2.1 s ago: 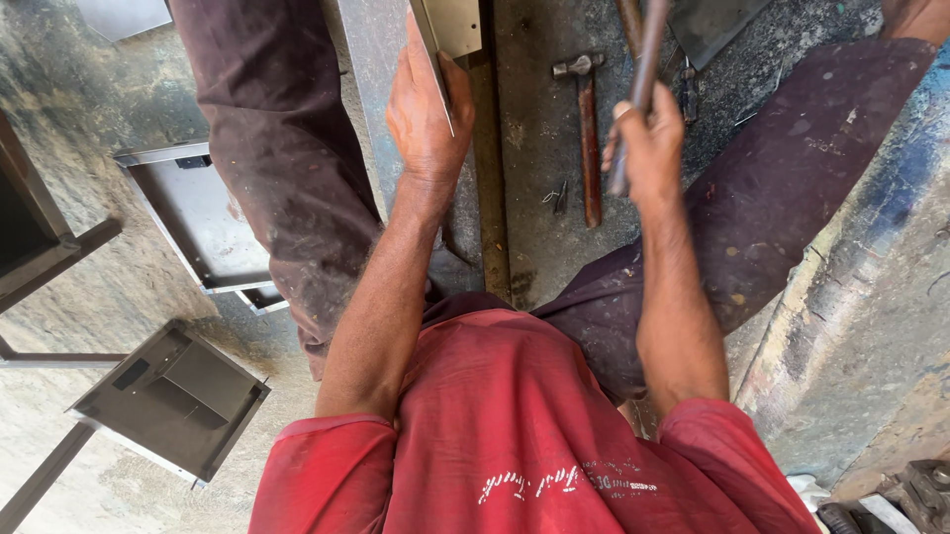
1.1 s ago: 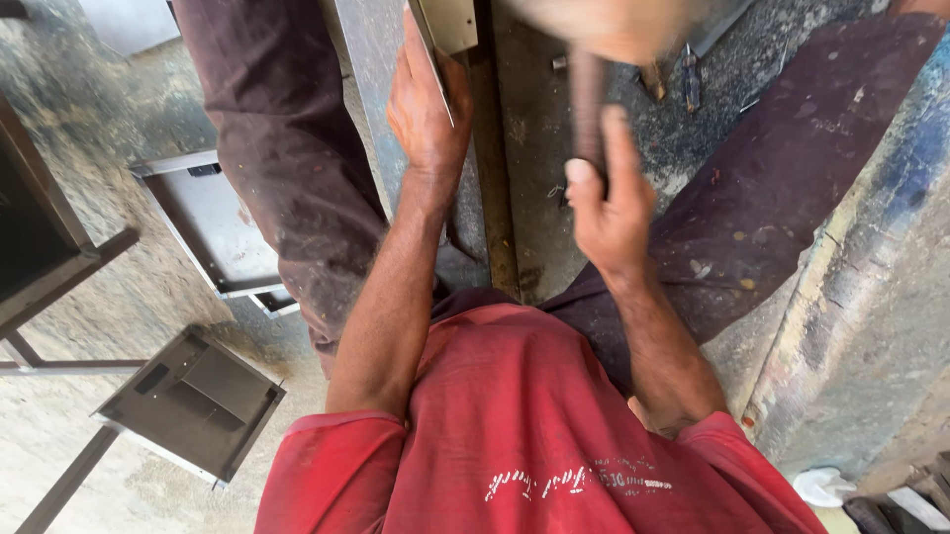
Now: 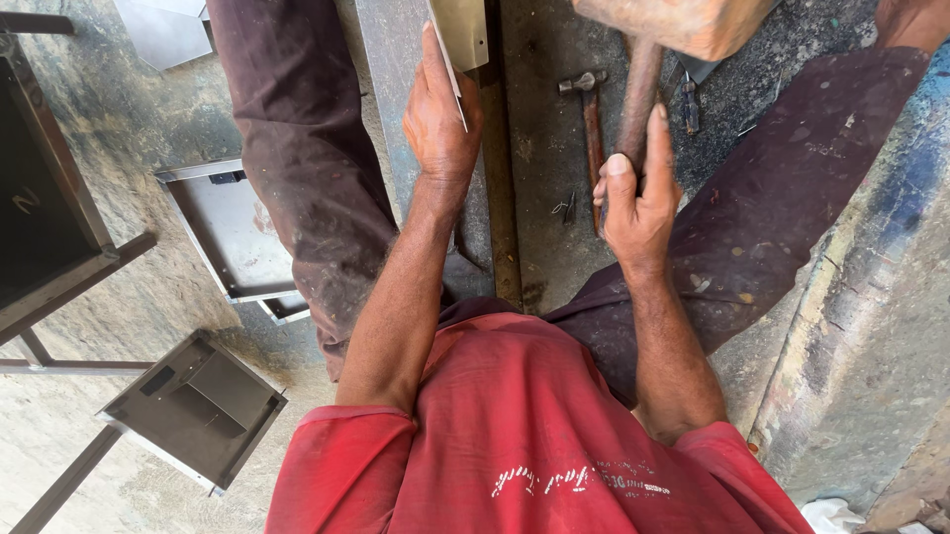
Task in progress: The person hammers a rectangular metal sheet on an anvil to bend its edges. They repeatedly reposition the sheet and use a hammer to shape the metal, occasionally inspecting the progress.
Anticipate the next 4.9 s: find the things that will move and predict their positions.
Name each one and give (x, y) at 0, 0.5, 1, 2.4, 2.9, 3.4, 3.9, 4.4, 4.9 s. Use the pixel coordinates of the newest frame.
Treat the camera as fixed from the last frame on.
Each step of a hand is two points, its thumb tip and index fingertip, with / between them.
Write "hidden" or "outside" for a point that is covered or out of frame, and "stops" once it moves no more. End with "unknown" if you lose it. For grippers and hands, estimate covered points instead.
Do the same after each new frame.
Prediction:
bent rectangular metal sheet: (450, 37) (449, 36) (450, 25) (453, 3) (451, 1) outside outside outside outside
wooden mallet: (644, 67) (668, 63) (595, 47) (675, 56) (579, 71) (564, 32) (666, 17) (617, 43) (594, 75)
left hand: (456, 76)/(423, 27) (456, 76)/(422, 26) (461, 76)/(425, 22) (469, 66)/(424, 17) (472, 60)/(421, 13) (475, 56)/(428, 12) (470, 56)/(430, 10) (462, 59)/(428, 10) (459, 51)/(426, 10)
right hand: (620, 162)/(656, 112) (635, 161)/(679, 107) (581, 144)/(612, 89) (599, 152)/(655, 106) (550, 152)/(585, 102) (558, 119)/(583, 72) (616, 94)/(640, 51) (614, 103)/(610, 88) (574, 142)/(589, 99)

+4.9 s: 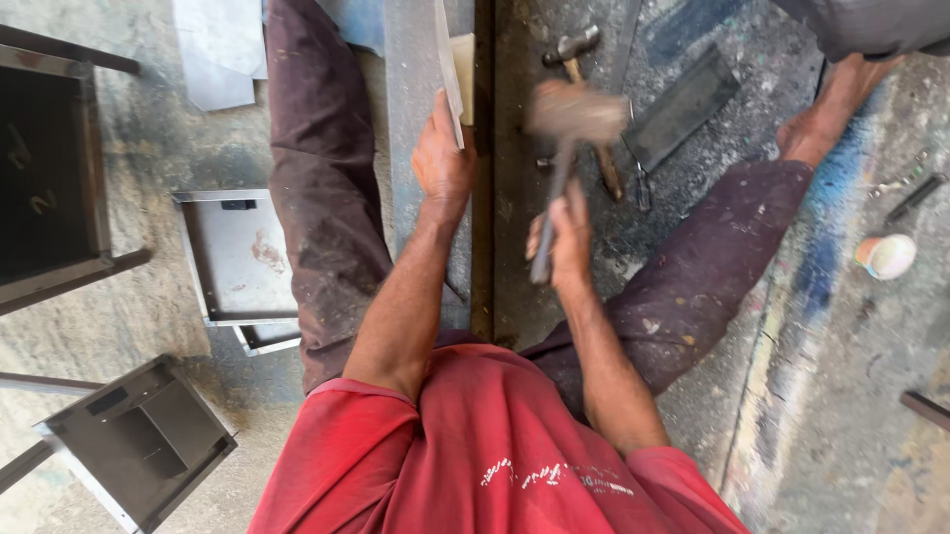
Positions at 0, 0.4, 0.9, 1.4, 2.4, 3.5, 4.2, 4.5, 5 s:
wooden mallet: (566, 151) (616, 107) (536, 113) (597, 78) (542, 100) (524, 67) (604, 97) (587, 74) (550, 135)
right hand: (548, 200)/(562, 171) (588, 151)/(598, 127) (538, 165)/(545, 139) (559, 170)/(594, 128) (521, 189)/(552, 151) (516, 164)/(541, 121) (558, 143)/(584, 114) (558, 133)/(582, 102) (529, 198)/(541, 166)

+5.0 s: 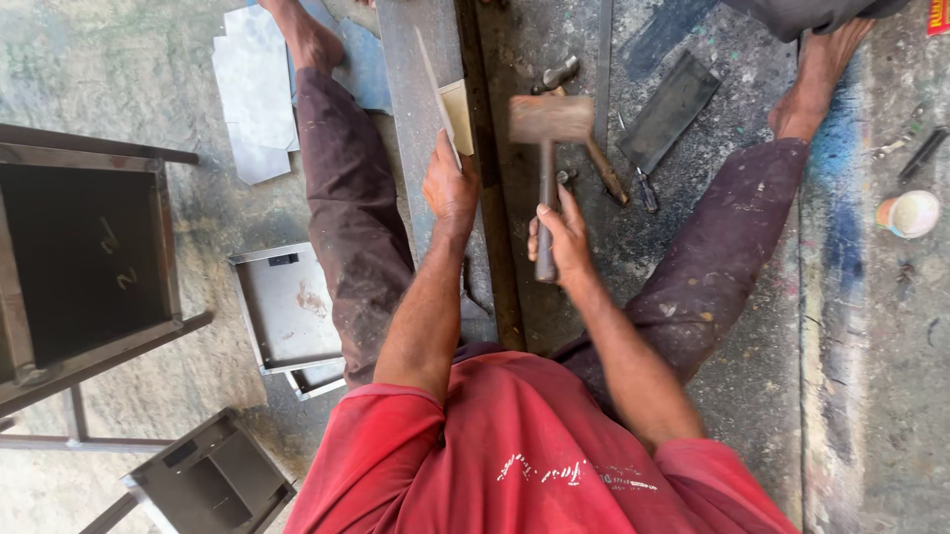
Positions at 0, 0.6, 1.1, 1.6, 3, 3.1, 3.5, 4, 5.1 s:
bent rectangular metal sheet: (442, 101) (407, 111) (358, 192) (338, 276) (405, 156) (397, 147) stops
wooden mallet: (548, 154) (546, 177) (563, 195) stops
red-handled ball-peen hammer: hidden (565, 223) (565, 223) (565, 223) (565, 223) (565, 223) (575, 220) (564, 263) (536, 267)
wide flat steel chisel: (471, 300) (471, 300) (471, 300) (471, 300) (471, 300) (471, 300) (452, 288) (451, 284) (377, 134)
left hand: (459, 150)/(440, 124) (453, 142)/(443, 138) (423, 202)/(422, 187) (396, 248)/(422, 254) (424, 170)/(411, 147) (419, 174)/(399, 155) (471, 284)/(436, 282) (458, 266)/(438, 265) (403, 104)/(383, 87)
right hand: (537, 212)/(544, 184) (545, 220)/(556, 192) (515, 204)/(523, 153) (446, 245)/(429, 209) (578, 221)/(582, 218) (585, 227)/(592, 224) (568, 249)/(589, 235) (559, 258)/(561, 262) (572, 275)/(584, 264)

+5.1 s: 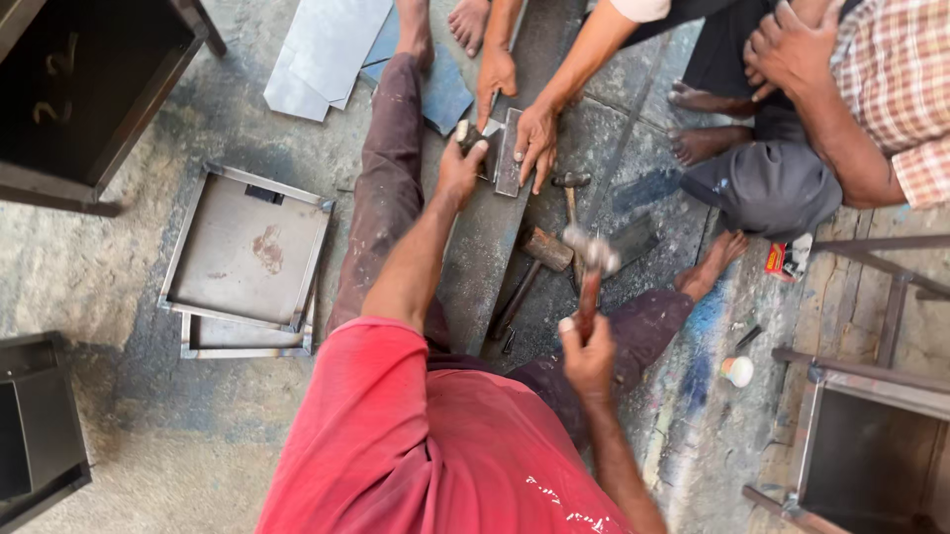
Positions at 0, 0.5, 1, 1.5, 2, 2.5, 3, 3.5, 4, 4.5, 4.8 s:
red-handled ball-peen hammer: (589, 294) (517, 120) (525, 110) (532, 142) (526, 140) (556, 127) (606, 95) (643, 88) (643, 104) (552, 149) (588, 262)
wide flat steel chisel: (471, 139) (482, 126) (491, 130) (493, 138) (490, 139) (490, 154) (490, 152) (495, 136) (497, 128) (494, 124) (474, 183)
left hand: (489, 132)/(474, 110) (508, 140)/(493, 103) (507, 143)/(494, 100) (511, 147)/(499, 109) (516, 154)/(499, 103) (509, 170)/(482, 123) (511, 166)/(490, 125) (512, 148)/(496, 110) (516, 140)/(497, 88) (512, 135)/(492, 87) (487, 193)/(479, 177)
right hand: (566, 322)/(574, 318) (547, 177)/(547, 136) (556, 158)/(553, 114) (562, 192)/(559, 147) (557, 185)/(554, 143) (582, 195)/(587, 157) (618, 196)/(635, 151) (619, 189)/(650, 149) (600, 180)/(623, 144) (568, 209)/(568, 170) (581, 307)/(596, 279)

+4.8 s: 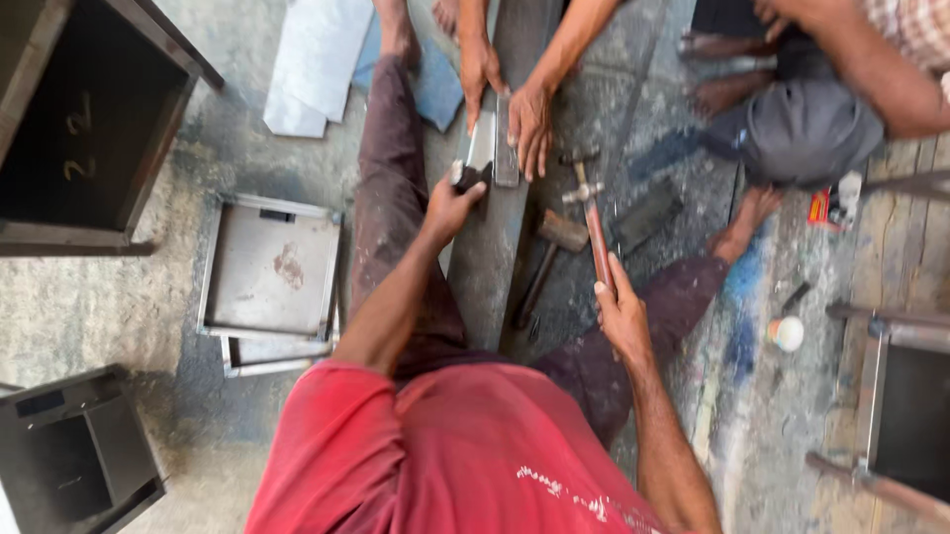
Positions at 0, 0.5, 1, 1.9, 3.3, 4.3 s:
bent rectangular metal sheet: (481, 136) (481, 136) (481, 136) (468, 122) (442, 132) (436, 135)
red-handled ball-peen hammer: (597, 240) (613, 307) (629, 327) (607, 322) (545, 184) (513, 144)
wide flat steel chisel: (469, 177) (491, 281) (472, 300) stops
left hand: (489, 182)/(479, 168) (496, 272)/(485, 273) (446, 212)/(432, 206) (443, 159)/(452, 117) (432, 163)/(459, 126) (436, 165)/(465, 124)
right hand: (599, 286)/(613, 256) (607, 347)/(622, 323) (617, 361)/(632, 340) (601, 363)/(607, 352) (550, 231)/(561, 207) (526, 196)/(533, 163)

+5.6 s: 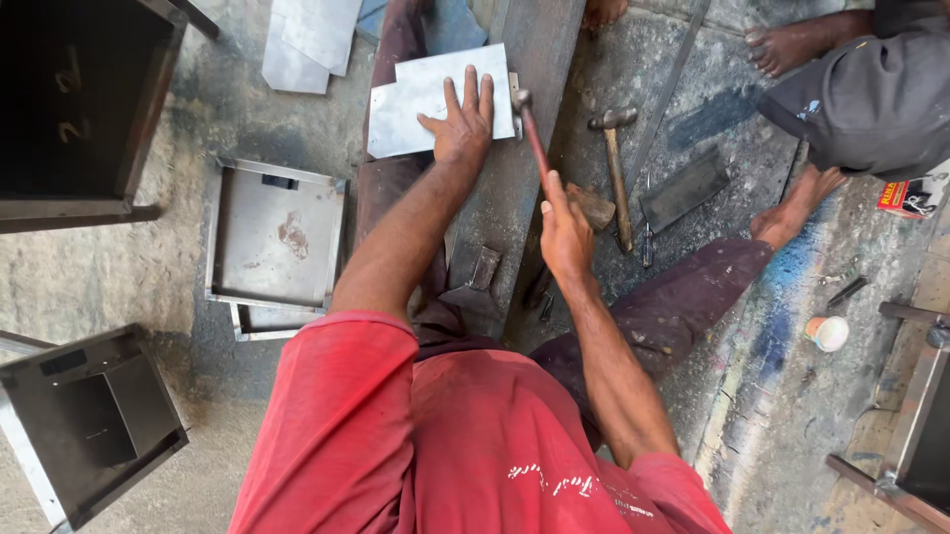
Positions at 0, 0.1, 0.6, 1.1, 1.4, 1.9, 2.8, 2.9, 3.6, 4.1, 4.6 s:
red-handled ball-peen hammer: (536, 148) (546, 144) (550, 155) (543, 173) (546, 175) (541, 171) (534, 152) (536, 140) (532, 144) (530, 181) (577, 246)
left hand: (469, 117)/(488, 71) (469, 115)/(487, 69) (473, 114)/(490, 68) (467, 116)/(490, 65) (467, 114)/(488, 64) (462, 113)/(486, 64) (466, 121)/(488, 71) (465, 121)/(489, 71) (462, 121)/(486, 74) (461, 113)/(488, 66) (464, 93)/(464, 89)
right hand: (549, 203)/(561, 169) (551, 203)/(564, 170) (554, 215)/(568, 184) (549, 231)/(562, 199) (544, 236)/(557, 207) (542, 231)/(556, 201) (542, 212)/(553, 180) (542, 201)/(554, 168) (537, 202)/(550, 168) (534, 240)/(549, 209) (570, 292)/(586, 265)

